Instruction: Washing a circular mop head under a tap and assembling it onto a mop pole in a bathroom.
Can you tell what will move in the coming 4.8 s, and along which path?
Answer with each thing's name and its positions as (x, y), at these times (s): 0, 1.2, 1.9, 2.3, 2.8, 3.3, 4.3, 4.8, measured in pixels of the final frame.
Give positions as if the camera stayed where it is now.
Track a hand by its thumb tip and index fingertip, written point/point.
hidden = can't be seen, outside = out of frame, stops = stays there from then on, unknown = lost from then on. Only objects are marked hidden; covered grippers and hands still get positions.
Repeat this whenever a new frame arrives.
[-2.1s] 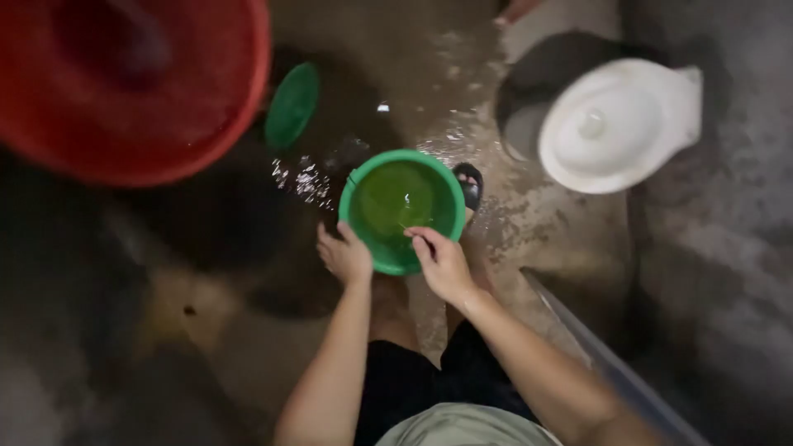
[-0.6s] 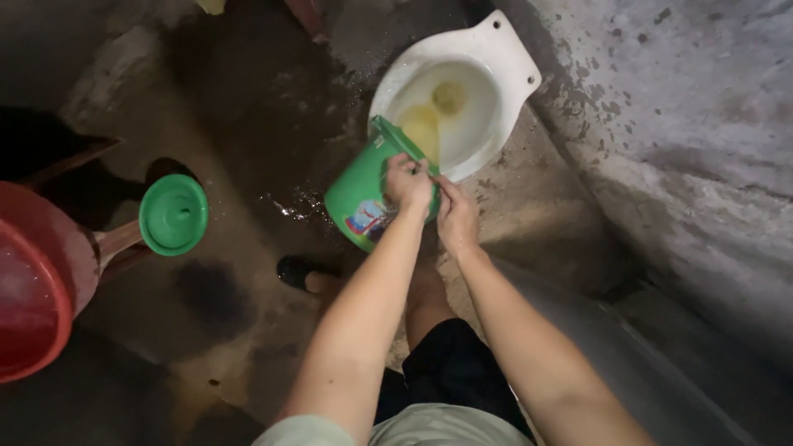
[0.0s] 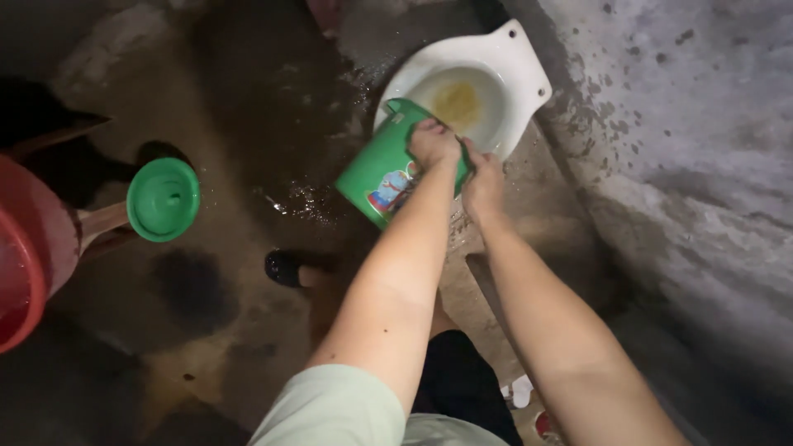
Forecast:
green plastic bucket: (394, 165) (143, 358) (85, 391) (52, 366) (19, 366) (8, 377) (52, 377) (34, 394)
left hand: (449, 127)/(436, 122) (158, 380)/(176, 362) (89, 428)/(110, 421) (58, 412)/(79, 404) (24, 392)/(44, 390) (27, 386)/(32, 376) (59, 396)/(58, 398) (43, 409)/(40, 413)
right hand: (473, 164)/(465, 139) (172, 406)/(159, 403) outside outside/(6, 176) outside outside outside outside

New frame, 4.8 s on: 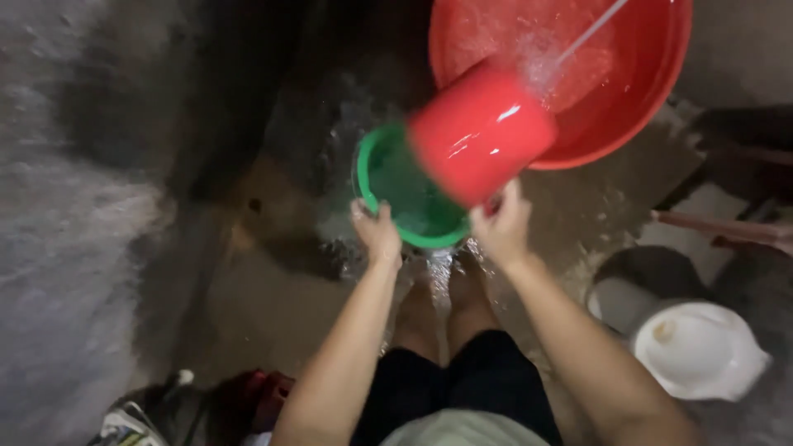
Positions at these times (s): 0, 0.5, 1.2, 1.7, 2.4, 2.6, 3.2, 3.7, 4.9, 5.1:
green plastic bucket: (403, 192) (412, 229) (613, 336) (690, 358) outside outside (685, 334) (497, 232) (405, 174) (411, 175)
red plastic water dipper: (481, 131) (523, 64) (523, 64) (523, 64) (523, 64) (523, 64) (523, 64) (523, 64) (581, 39) (529, 53)
left hand: (386, 205)/(375, 201) (399, 244)/(391, 238) (625, 349)/(614, 340) (760, 425)/(753, 419) outside outside (678, 342)/(671, 322) (477, 249)/(463, 251) (387, 198)/(378, 205) (393, 197)/(383, 205)
right hand: (475, 194)/(485, 177) (480, 259)/(500, 254) (594, 383)/(595, 382) (644, 402)/(642, 399) (716, 415)/(711, 404) (749, 433)/(741, 424) (676, 392)/(662, 377) (634, 203)/(625, 192) (535, 96)/(549, 93) (524, 109)/(535, 93)

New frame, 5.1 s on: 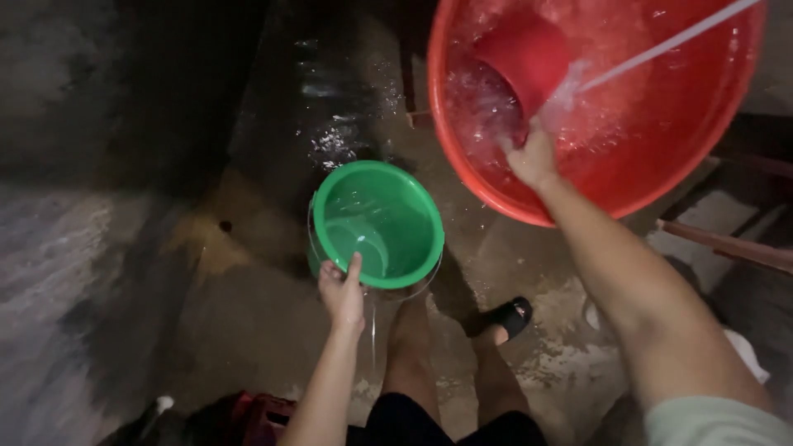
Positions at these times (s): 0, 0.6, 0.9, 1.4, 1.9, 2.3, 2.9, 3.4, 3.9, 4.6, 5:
green plastic bucket: (377, 225) (397, 216) (370, 195) (381, 226) (460, 283) (600, 345) (756, 404) outside (683, 375) (451, 268) (386, 262)
red plastic water dipper: (520, 64) (469, 191) (456, 240) (565, 109) (565, 109) (565, 109) (565, 109) (565, 109) (565, 109) (565, 109) (517, 121)
left hand: (356, 256)/(345, 263) (394, 236)/(375, 227) (376, 236)/(366, 221) (363, 253)/(348, 247) (446, 303)/(435, 294) (615, 377)/(609, 363) outside outside (664, 388)/(651, 361) (427, 304)/(411, 298) (367, 302)/(352, 298)
right hand: (513, 137)/(527, 117) (489, 273)/(501, 267) (478, 302)/(479, 295) (568, 174)/(616, 157) (494, 331)/(502, 331) (590, 394)/(582, 387) (669, 426)/(666, 418) outside (656, 416)/(645, 400) (634, 180)/(634, 168) (559, 145)/(563, 98)

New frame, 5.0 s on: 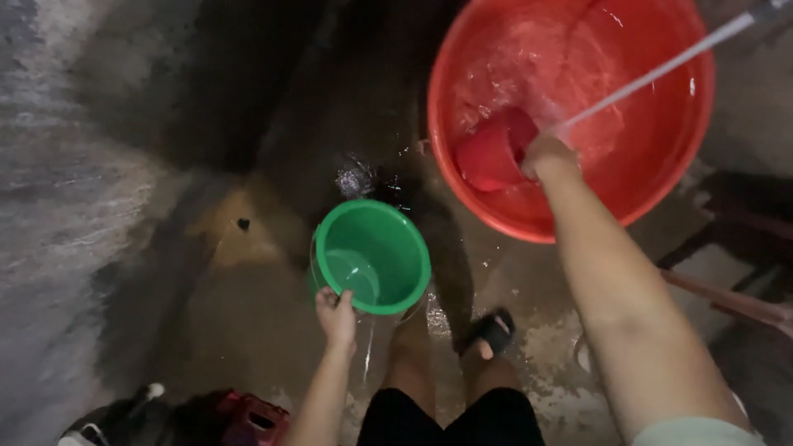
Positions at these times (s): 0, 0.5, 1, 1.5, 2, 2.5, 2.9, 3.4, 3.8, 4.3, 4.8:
green plastic bucket: (370, 258) (357, 246) (381, 235) (435, 256) (475, 301) (484, 307) (477, 315) (425, 337) (344, 340) (261, 315) (270, 280)
red plastic water dipper: (498, 149) (537, 155) (573, 108) (555, 158) (706, 373) (701, 217) (755, 167) (605, 123) (520, 171) outside outside
left hand: (348, 290)/(336, 286) (338, 292)/(327, 291) (354, 293)/(345, 293) (398, 297)/(386, 294) (435, 323)/(423, 320) (450, 341)/(437, 341) (449, 343)/(434, 346) (413, 353)/(399, 356) (355, 355)/(342, 360) (293, 342)/(281, 345) (294, 321)/(280, 325)
right hand: (533, 172)/(539, 133) (557, 140)/(584, 149) (565, 153)/(554, 155) (555, 195)/(560, 210) (703, 411)/(696, 421) (696, 258)/(688, 258) (696, 214)/(719, 211) (600, 175)/(604, 167) (548, 190)/(533, 190) outside (527, 104)/(566, 59)

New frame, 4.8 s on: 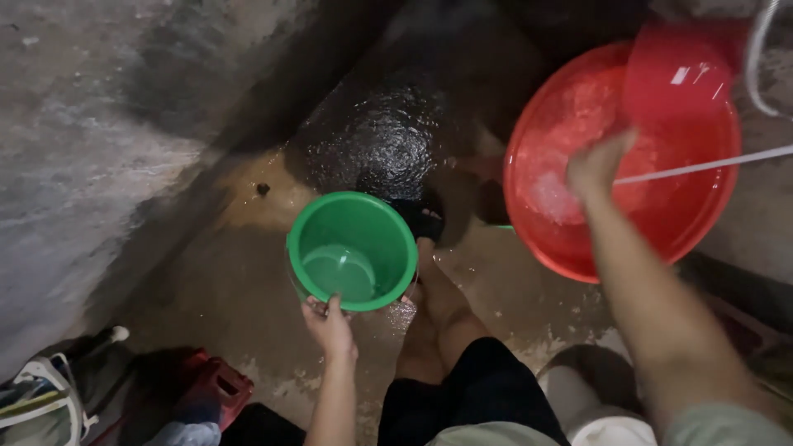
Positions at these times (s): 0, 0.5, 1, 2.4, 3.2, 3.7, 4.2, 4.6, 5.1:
green plastic bucket: (352, 251) (361, 249) (364, 238) (457, 43) outside outside stops
red plastic water dipper: (679, 74) (587, 197) (649, 80) (617, 116) (636, 122) (624, 152) (565, 165) (614, 92) (653, 17)
left hand: (337, 294)/(321, 295) (340, 292)/(325, 292) (346, 287)/(330, 289) (432, 91)/(426, 88) (458, 12)/(457, 28) (471, 83)/(473, 79) (501, 171)/(499, 154) (456, 179)/(457, 165) (408, 174)/(409, 158)
right hand: (588, 154)/(632, 126) (557, 230)/(566, 221) (593, 108)/(599, 77) (546, 129)/(562, 136) (573, 147)/(576, 149) (580, 171)/(595, 184) (553, 180)/(544, 183) (573, 137)/(571, 134) (600, 28)/(660, 16)

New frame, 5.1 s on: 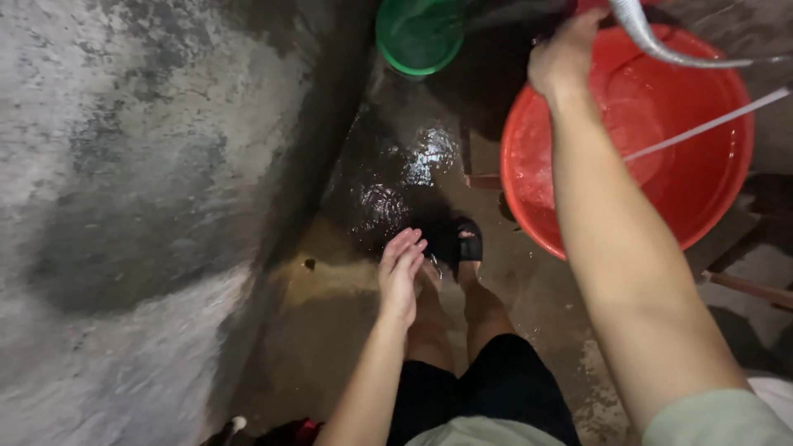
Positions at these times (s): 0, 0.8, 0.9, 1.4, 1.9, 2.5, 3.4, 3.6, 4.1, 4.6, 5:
red plastic water dipper: (595, 10) (591, 193) (558, 177) (568, 117) outside (616, 92) (579, 101) (610, 16) outside (633, 161) (630, 171)
left hand: (412, 248)/(409, 231) (404, 261)/(403, 242) (398, 261)/(398, 242) (390, 247)/(389, 226) (377, 263)/(376, 236) (408, 272)/(409, 246) (437, 291)/(426, 267) (415, 301)/(404, 276) (357, 307)/(352, 281) (425, 293)/(427, 283) (502, 276)/(500, 267)
right hand: (548, 37)/(600, 7) (553, 223)/(560, 226) (540, 209)/(537, 209) (534, 161)/(531, 159) (560, 63)/(587, 24) (604, 178)/(606, 137) (551, 148)/(554, 138) (548, 95)/(569, 62) (588, 30)/outside (617, 242)/(614, 221) (627, 244)/(632, 229)

